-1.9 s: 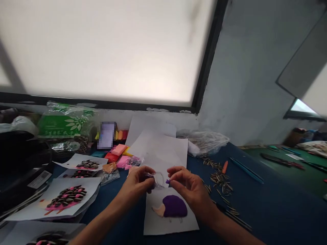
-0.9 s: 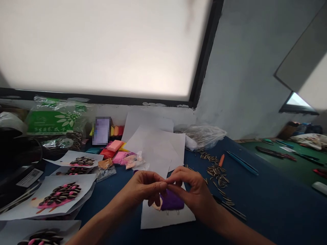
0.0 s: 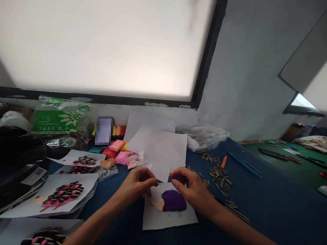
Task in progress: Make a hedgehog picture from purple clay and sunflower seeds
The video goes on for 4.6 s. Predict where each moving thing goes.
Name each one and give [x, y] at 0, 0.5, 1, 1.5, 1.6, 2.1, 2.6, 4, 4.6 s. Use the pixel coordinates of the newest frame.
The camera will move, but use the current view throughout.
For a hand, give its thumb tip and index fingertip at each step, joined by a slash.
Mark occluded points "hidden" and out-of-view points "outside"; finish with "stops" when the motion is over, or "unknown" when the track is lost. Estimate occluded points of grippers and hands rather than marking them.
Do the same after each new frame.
right hand: [172, 180]/[169, 180] [174, 191]/[169, 196] [168, 191]/[165, 195] [169, 194]/[163, 197] [173, 192]/[162, 191] [177, 196]/[165, 196] [175, 199]/[164, 197] [174, 200]/[165, 198] [175, 200]/[163, 193]

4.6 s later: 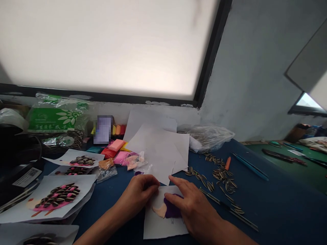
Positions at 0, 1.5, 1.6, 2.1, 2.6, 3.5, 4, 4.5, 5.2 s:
left hand: [161, 187]/[161, 190] [160, 180]/[161, 183] [159, 181]/[161, 182] [153, 192]/[163, 187] [155, 190]/[165, 186] stops
right hand: [177, 203]/[165, 196] [179, 194]/[167, 192] [179, 195]/[166, 189] [181, 199]/[168, 195] [178, 206]/[164, 200] [180, 208]/[163, 202] [177, 206]/[165, 204] [181, 208]/[163, 203] [182, 200]/[165, 197]

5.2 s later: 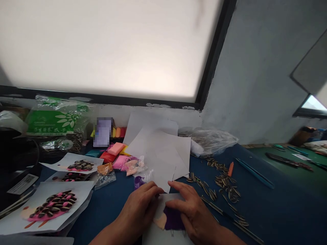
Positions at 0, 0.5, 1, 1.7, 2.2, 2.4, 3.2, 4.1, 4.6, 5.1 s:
paper sheet with purple clay hedgehog: [170, 222] [170, 222] [170, 222] [171, 223] [169, 220] [171, 219] [161, 217] stops
left hand: [155, 198]/[165, 195] [155, 199]/[165, 197] [155, 199]/[165, 196] [153, 199]/[161, 196] [144, 169]/[148, 171] [152, 176]/[156, 176] [149, 176]/[150, 170] [158, 217]/[167, 189] [161, 243]/[170, 198] [163, 242]/[172, 199]
right hand: [183, 210]/[165, 207] [178, 214]/[166, 211] [176, 217]/[165, 214] [183, 199]/[171, 197] [186, 193]/[178, 198] [184, 191]/[178, 197] [182, 199]/[172, 188] [178, 199]/[177, 206] [178, 202]/[176, 209] [177, 203]/[173, 208]

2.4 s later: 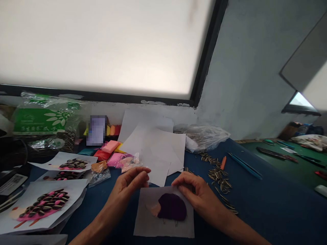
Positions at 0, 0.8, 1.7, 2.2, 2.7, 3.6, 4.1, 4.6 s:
paper sheet with purple clay hedgehog: [165, 211] [156, 210] stops
left hand: [147, 171]/[151, 171] [144, 171]/[145, 166] [153, 210]/[162, 183] [155, 233]/[165, 191] [157, 233]/[167, 192] stops
right hand: [178, 184]/[172, 190] [176, 192]/[167, 182] [173, 192]/[171, 198] [172, 195]/[170, 201] [171, 196]/[168, 201] [182, 202]/[168, 202] [181, 200]/[168, 197] [182, 205]/[167, 200]

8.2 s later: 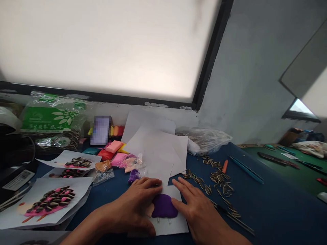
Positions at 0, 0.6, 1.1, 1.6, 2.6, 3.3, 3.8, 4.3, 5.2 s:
clear bag of purple clay: [137, 175] [137, 175] [137, 175] [137, 175] [137, 175] [131, 167] [129, 171] stops
left hand: [157, 236]/[167, 190] [158, 236]/[167, 190] [156, 237]/[166, 189] [156, 236]/[165, 189] [152, 237]/[166, 190] [144, 190]/[156, 182] [150, 188]/[153, 192] [154, 224]/[162, 199] [155, 243]/[164, 198]
right hand: [182, 212]/[170, 203] [185, 224]/[169, 201] [186, 217]/[165, 195] [191, 234]/[169, 197] outside/[158, 211] [185, 196]/[169, 183] [183, 189]/[174, 191] [172, 211]/[161, 208] [167, 216]/[158, 212]

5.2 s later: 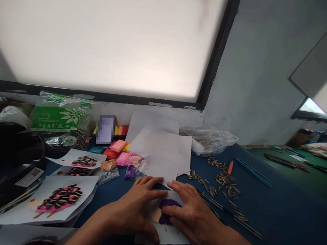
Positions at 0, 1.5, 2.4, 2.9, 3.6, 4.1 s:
left hand: [160, 244]/[169, 198] [161, 244]/[170, 197] outside/[170, 192] outside/[168, 192] [160, 243]/[169, 191] [160, 242]/[168, 189]
right hand: [172, 217]/[163, 213] [171, 215]/[160, 206] [173, 223]/[162, 203] [171, 221]/[164, 201] [177, 228]/[168, 197] outside/[162, 207]

